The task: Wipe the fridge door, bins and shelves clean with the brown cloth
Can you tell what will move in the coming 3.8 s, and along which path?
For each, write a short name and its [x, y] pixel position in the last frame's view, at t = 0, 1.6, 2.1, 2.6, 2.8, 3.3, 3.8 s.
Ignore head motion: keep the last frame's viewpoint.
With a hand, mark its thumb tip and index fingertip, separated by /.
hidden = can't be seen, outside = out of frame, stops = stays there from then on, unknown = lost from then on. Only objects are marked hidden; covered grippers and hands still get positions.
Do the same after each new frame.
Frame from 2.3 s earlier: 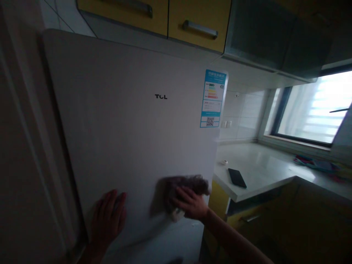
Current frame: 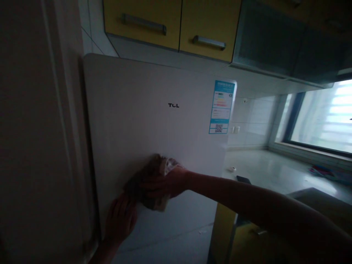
brown patterned cloth: [154, 182] [225, 80] [216, 77] [205, 74] [201, 72] [106, 125] [117, 203]
left hand: [136, 210]/[135, 200] [136, 210]/[136, 200] [136, 210]/[136, 200] [136, 211]/[136, 200] [137, 211]/[136, 200] [132, 214]/[137, 203] [115, 237]/[122, 233]
right hand: [163, 186]/[150, 187] [214, 69]/[218, 73] unknown

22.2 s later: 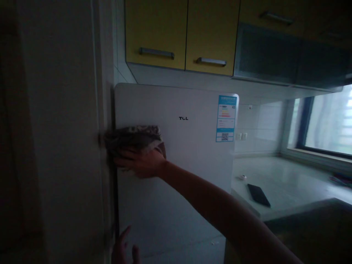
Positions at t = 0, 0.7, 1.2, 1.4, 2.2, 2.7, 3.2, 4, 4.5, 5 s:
brown patterned cloth: [135, 145] [138, 152] [172, 144] [169, 180] [179, 176] [169, 189] [159, 120] [161, 218] [175, 117] [198, 221]
left hand: [135, 233]/[128, 220] [157, 157]/[142, 140] [185, 156]/[181, 133] [182, 191]/[180, 170] [193, 193]/[193, 163] [169, 189]/[183, 181] [171, 128]/[166, 105] [160, 227]/[173, 223] [186, 125]/[183, 106] [201, 226]/[211, 219]
right hand: [132, 165]/[116, 160] [221, 170]/[232, 161] [225, 171]/[225, 171] [225, 171]/[226, 172] [225, 170]/[226, 173] [225, 170]/[225, 171] [225, 170]/[225, 173] [231, 171]/[226, 178] [232, 172]/[228, 180] unknown

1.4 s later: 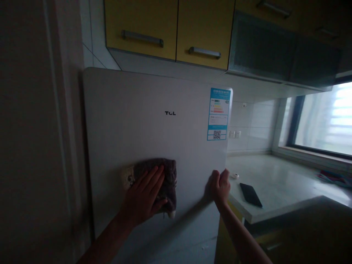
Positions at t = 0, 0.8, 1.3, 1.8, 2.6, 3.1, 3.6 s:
brown patterned cloth: [152, 184] [165, 179] [153, 193] [139, 113] [145, 225] [159, 111] [186, 226]
left hand: [167, 196]/[166, 171] [179, 198]/[181, 164] [154, 193]/[169, 183] [153, 123]/[149, 95] [142, 235]/[158, 230] [173, 120]/[169, 97] [189, 231]/[200, 223]
right hand: [216, 171]/[217, 172] [217, 171]/[217, 173] [216, 171]/[217, 171] [217, 171]/[217, 173] [223, 172]/[217, 179] [223, 172]/[219, 180] unknown

